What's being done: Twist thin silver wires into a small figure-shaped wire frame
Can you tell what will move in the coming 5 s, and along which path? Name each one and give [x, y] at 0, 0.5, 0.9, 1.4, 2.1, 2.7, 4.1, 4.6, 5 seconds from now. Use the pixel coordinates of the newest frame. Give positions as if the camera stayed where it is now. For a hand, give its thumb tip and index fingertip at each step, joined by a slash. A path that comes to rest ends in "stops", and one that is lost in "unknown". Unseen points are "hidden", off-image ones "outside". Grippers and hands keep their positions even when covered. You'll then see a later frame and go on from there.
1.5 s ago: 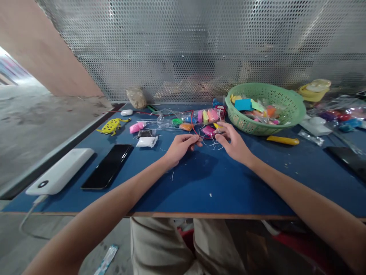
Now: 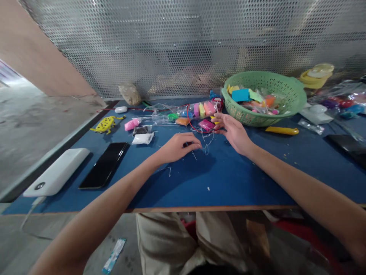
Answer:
thin silver wire bundle: [206, 141] [203, 135] [205, 140] [205, 141] [204, 135] stops
left hand: [200, 146]/[203, 149] [197, 135]/[199, 136] [204, 141]/[203, 149] [203, 144]/[205, 149] [197, 138]/[203, 135] [201, 134]/[202, 133] [201, 135]/[193, 136] [203, 140]/[203, 124] [204, 141]/[206, 132]
right hand: [225, 116]/[215, 117] [209, 132]/[205, 135] [206, 138]/[207, 142] [206, 138]/[208, 145] [209, 133]/[206, 134] stops

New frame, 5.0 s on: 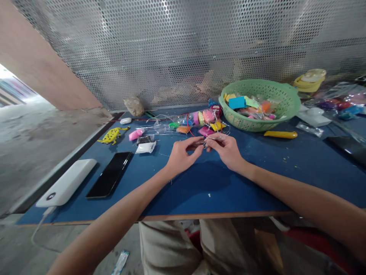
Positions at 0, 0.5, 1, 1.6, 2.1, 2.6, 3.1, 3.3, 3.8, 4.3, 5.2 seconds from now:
left hand: [203, 148]/[205, 139] [203, 146]/[207, 137] [203, 144]/[207, 141] [199, 146]/[198, 138] [203, 145]/[199, 151] [196, 139]/[192, 147] [205, 148]/[201, 143] [203, 147]/[201, 144] [204, 148]/[205, 152] [203, 150]/[203, 152] [203, 147]/[197, 149]

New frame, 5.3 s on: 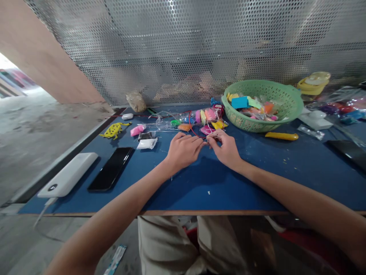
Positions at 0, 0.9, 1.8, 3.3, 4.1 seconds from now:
left hand: [204, 144]/[199, 147] [203, 145]/[206, 145] [204, 148]/[203, 147] [202, 144]/[202, 142] [210, 151]/[203, 151]

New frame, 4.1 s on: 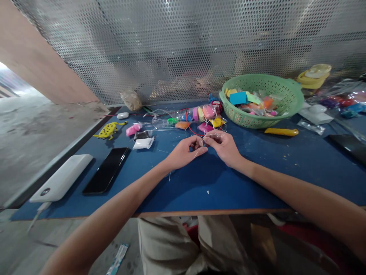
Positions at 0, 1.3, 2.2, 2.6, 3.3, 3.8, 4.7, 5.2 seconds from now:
left hand: [208, 149]/[201, 150] [200, 138]/[197, 139] [201, 145]/[205, 139] [201, 141]/[204, 140] [200, 142]/[203, 136] [201, 141]/[202, 135] [201, 144]/[202, 144] [201, 146]/[199, 147]

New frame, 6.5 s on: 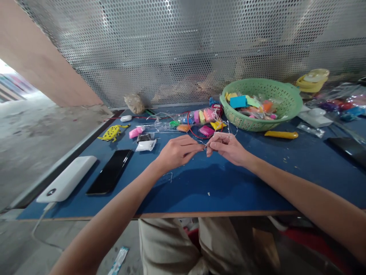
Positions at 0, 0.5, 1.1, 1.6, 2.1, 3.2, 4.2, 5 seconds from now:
left hand: [198, 151]/[205, 151] [199, 144]/[200, 131] [199, 146]/[205, 138] [201, 147]/[205, 141] [202, 146]/[206, 134] [196, 136]/[196, 136] [205, 143]/[207, 138] [205, 144]/[206, 148]

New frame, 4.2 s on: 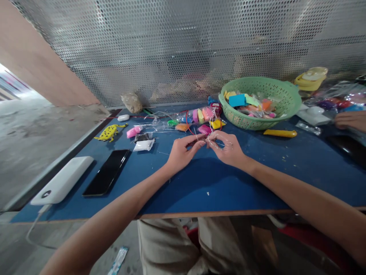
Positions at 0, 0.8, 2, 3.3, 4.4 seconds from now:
thin silver wire bundle: [207, 140] [207, 140] [208, 141] [209, 137] [202, 128]
left hand: [204, 143]/[206, 138] [203, 144]/[205, 148] [203, 145]/[202, 149] [203, 142]/[203, 139] [185, 124]/[185, 126]
right hand: [209, 143]/[209, 146] [209, 140]/[210, 147] [208, 144]/[209, 146] [210, 135]/[211, 145] [223, 125]/[218, 123]

